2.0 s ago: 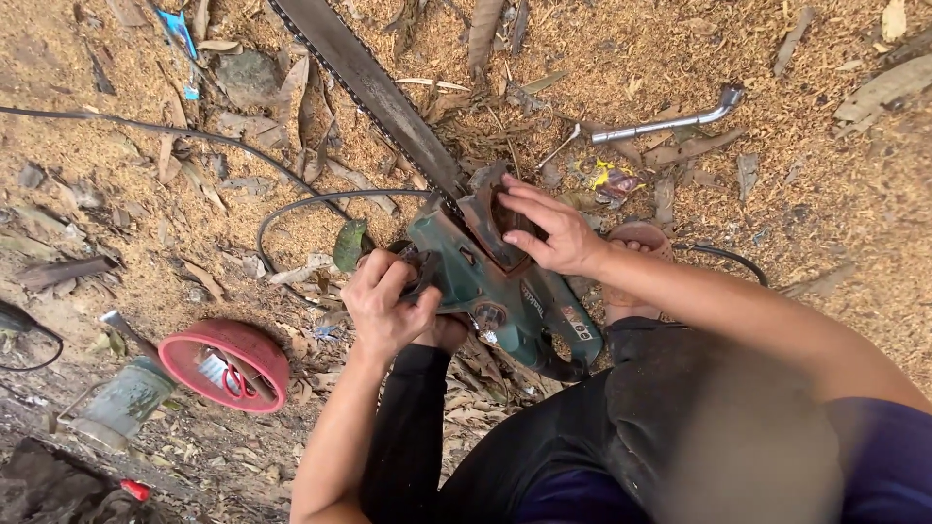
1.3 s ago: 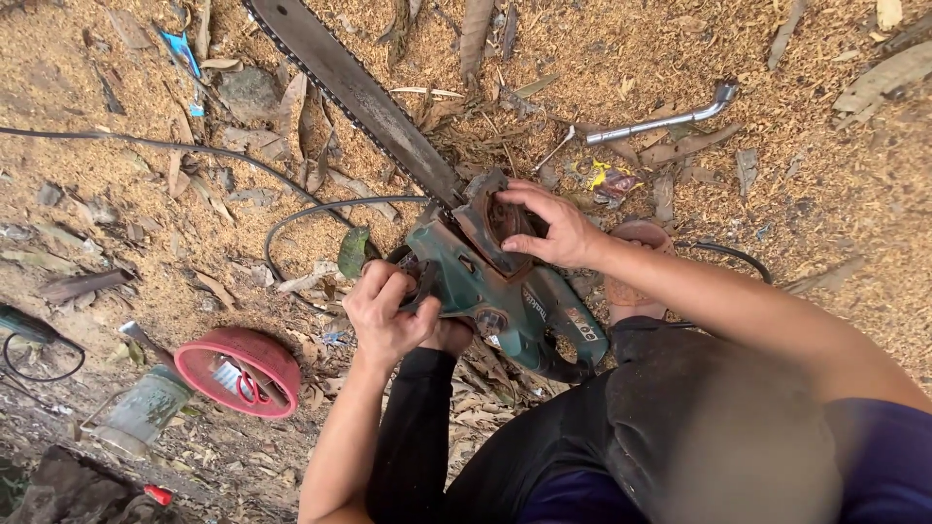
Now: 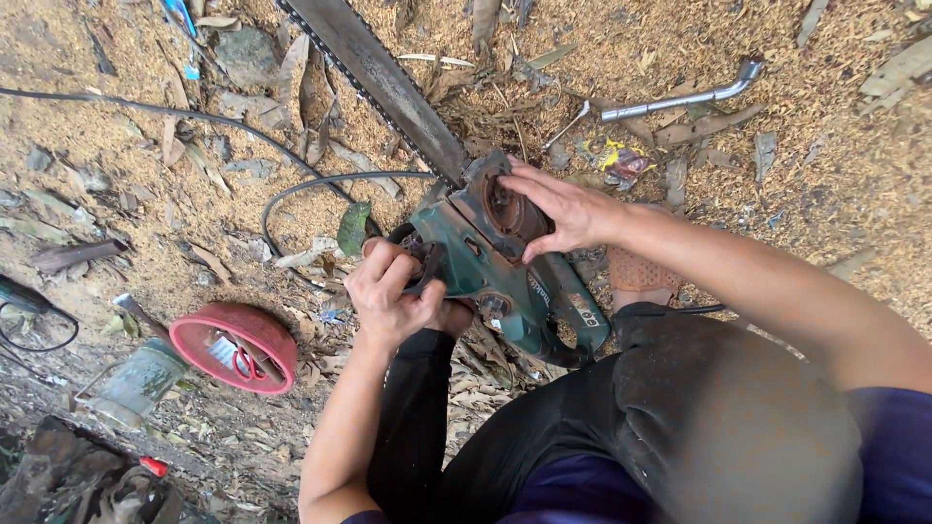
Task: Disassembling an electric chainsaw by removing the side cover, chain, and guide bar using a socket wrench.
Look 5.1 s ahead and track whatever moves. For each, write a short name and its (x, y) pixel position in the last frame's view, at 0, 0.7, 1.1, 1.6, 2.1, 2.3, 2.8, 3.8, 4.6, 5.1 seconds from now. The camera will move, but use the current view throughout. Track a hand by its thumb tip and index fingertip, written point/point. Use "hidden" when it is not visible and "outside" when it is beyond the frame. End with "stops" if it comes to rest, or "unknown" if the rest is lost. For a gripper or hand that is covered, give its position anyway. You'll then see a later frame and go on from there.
green electric chainsaw: (478, 242) (473, 243) (472, 244) (475, 244) (478, 243) (478, 237) (479, 238) (483, 221) (478, 237) (475, 243)
L-shaped steel socket wrench: (681, 102) (681, 102) (681, 102) (681, 102) (681, 102) (681, 102) (681, 109) (751, 79) stops
left hand: (425, 272)/(417, 279) (425, 266)/(417, 275) (428, 265)/(417, 271) (429, 263)/(418, 270) (425, 266)/(415, 272) (422, 263)/(414, 269) (426, 263)/(413, 263) (418, 254)/(404, 252) (422, 256)/(411, 263) (423, 259)/(412, 264)
right hand: (525, 259)/(502, 179) (522, 256)/(498, 179) (517, 222)/(495, 182) (515, 192)/(509, 187) (518, 201)/(508, 184) (600, 202)/(597, 195) (718, 105)/(703, 98) (870, 114)/(877, 92) (638, 167)/(642, 145) (507, 194)/(503, 183)

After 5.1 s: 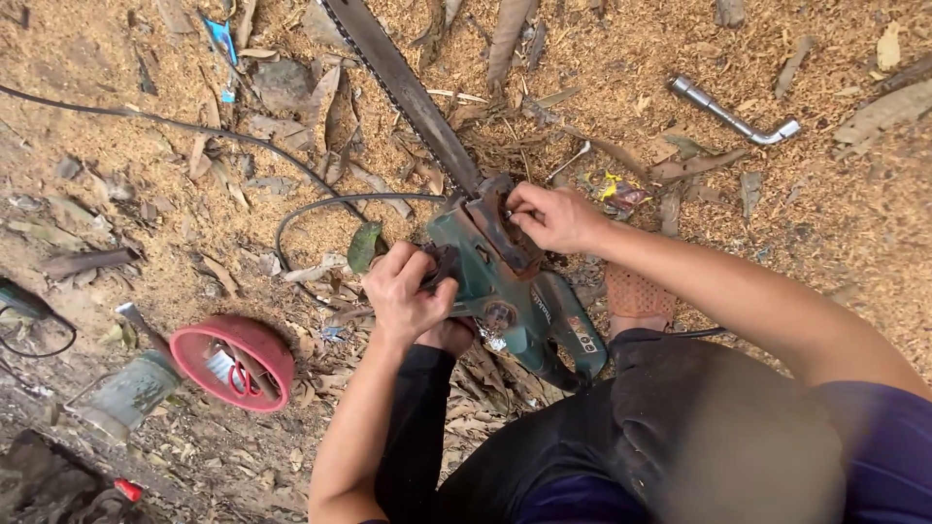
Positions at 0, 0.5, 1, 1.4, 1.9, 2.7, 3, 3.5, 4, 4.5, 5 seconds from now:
green electric chainsaw: (488, 259) (490, 256) (495, 259) (487, 280) (469, 268) (464, 258) (467, 269) (479, 282) (474, 270) stops
L-shaped steel socket wrench: (731, 119) (731, 119) (731, 119) (731, 119) (731, 119) (731, 119) (731, 119) (731, 119) (749, 129) (631, 189) (555, 210)
right hand: (516, 218)/(513, 207) (515, 213)/(517, 212) (515, 211)/(529, 216) (519, 219)/(526, 217) (520, 195)/(523, 196) (506, 186)/(515, 199) (520, 197)/(515, 194) (535, 215)/(539, 217) (765, 135)/(779, 116) (671, 179)/(668, 170) (591, 193)/(589, 189)

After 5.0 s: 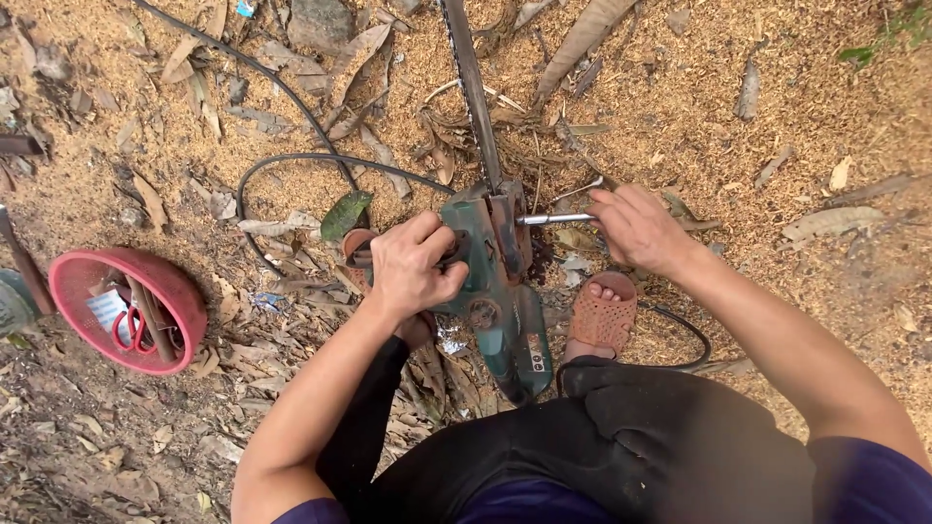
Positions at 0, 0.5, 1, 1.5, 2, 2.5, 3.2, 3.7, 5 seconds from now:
L-shaped steel socket wrench: (578, 218) (578, 214) (577, 221) (577, 224) (576, 217) (582, 218) (584, 207) (593, 208) (613, 195)
left hand: (451, 253)/(441, 258) (453, 253)/(444, 258) (452, 256)/(443, 260) (453, 257)/(442, 261) (450, 257)/(441, 261) (447, 256)/(437, 261) (447, 250)/(438, 255) (468, 242)/(450, 227) (470, 69)/(452, 62)
right hand: (593, 213)/(591, 209) (607, 226)/(601, 190) (620, 186)/(618, 211) (619, 220)/(621, 202) (623, 229)/(615, 212) (609, 196)/(606, 172) (616, 209)/(617, 193) (608, 209)/(603, 193) (608, 210)/(596, 194)

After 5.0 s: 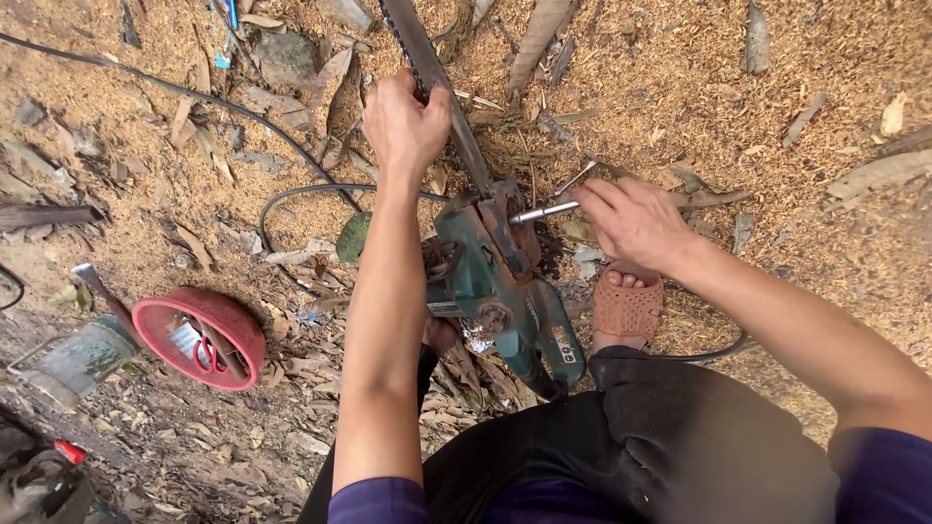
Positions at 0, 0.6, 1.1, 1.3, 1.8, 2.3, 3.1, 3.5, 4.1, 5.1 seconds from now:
L-shaped steel socket wrench: (568, 207) (567, 209) (572, 214) (563, 223) (574, 215) (571, 206) (603, 232) (599, 239) (564, 192) (554, 257)
left hand: (428, 90)/(412, 86) (381, 28)/(444, 49) (374, 29)/(438, 41) (372, 29)/(436, 37) (384, 32)/(438, 38) (397, 32)/(442, 37) (461, 296)/(425, 275) (451, 312)/(444, 248) (450, 325)/(427, 312) (444, 321)/(431, 315)
right hand: (598, 204)/(579, 192) (575, 203)/(573, 202) (595, 225)/(573, 203) (605, 231)/(576, 222) (593, 198)/(592, 195) (618, 159)/(597, 178) (601, 239)/(598, 223) (593, 244)/(591, 228) (539, 242)/(527, 236) (558, 274)/(554, 236)

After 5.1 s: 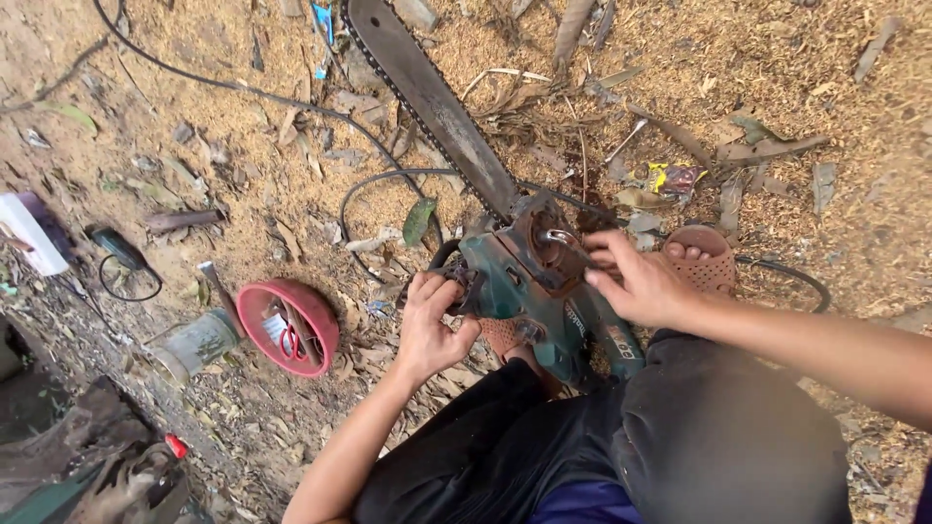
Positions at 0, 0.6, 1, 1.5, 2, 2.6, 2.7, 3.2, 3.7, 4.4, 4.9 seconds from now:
green electric chainsaw: (527, 269) (534, 253) (533, 248) (528, 247) (528, 252) (534, 248) (533, 248) (542, 243) (539, 275) (564, 302) (553, 263)
L-shaped steel socket wrench: (587, 258) (596, 249) (591, 247) (577, 265) (586, 260) (605, 231) (611, 226) (688, 111) (721, 40) stops
left hand: (473, 314)/(461, 307) (485, 243)/(457, 229) outside/(435, 28) (394, 1)/(463, 12) (449, 13)/(457, 8) (498, 112)/(487, 130) (491, 115)/(483, 133) (491, 220)/(466, 217) (505, 267)/(480, 262) (549, 305)/(539, 277) (528, 247)/(506, 246)
right hand: (591, 275)/(589, 237) (598, 287)/(592, 234) (595, 296)/(589, 243) (620, 325)/(572, 290) (596, 314)/(590, 296) (603, 260)/(612, 259) (610, 256)/(615, 255) (654, 141)/(686, 72) (536, 163)/(549, 151) (610, 52)/(605, 54) outside

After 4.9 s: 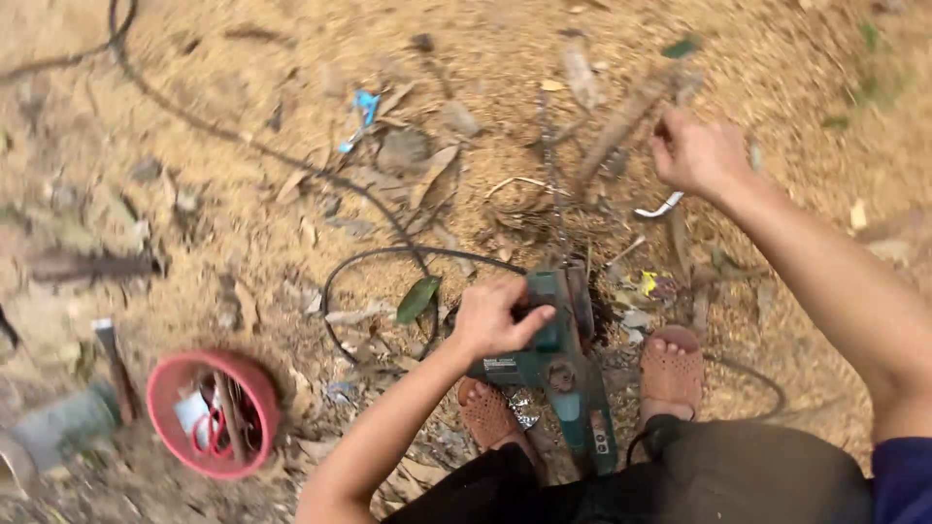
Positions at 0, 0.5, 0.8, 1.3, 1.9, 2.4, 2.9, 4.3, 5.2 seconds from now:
green electric chainsaw: (558, 327) (564, 297) (564, 292) (570, 289) (561, 292) stops
L-shaped steel socket wrench: (673, 201) (673, 201) (673, 201) (658, 204) (588, 283) (586, 271) (598, 327) (591, 274) (586, 277)
left hand: (547, 307)/(520, 308) (528, 126)/(525, 147) (509, 105)/(532, 125) (503, 108)/(535, 124) (488, 122)/(508, 120) (494, 123)/(524, 128) (491, 121)/(527, 130) (489, 116)/(517, 117) (489, 116)/(512, 111)
right hand: (660, 139)/(664, 138) (696, 164)/(686, 155) (658, 209)/(642, 180) (650, 211)/(639, 203) (586, 289)/(581, 279) (580, 284)/(586, 277) (576, 292)/(581, 295) (580, 281)/(593, 282) (580, 282)/(577, 274)

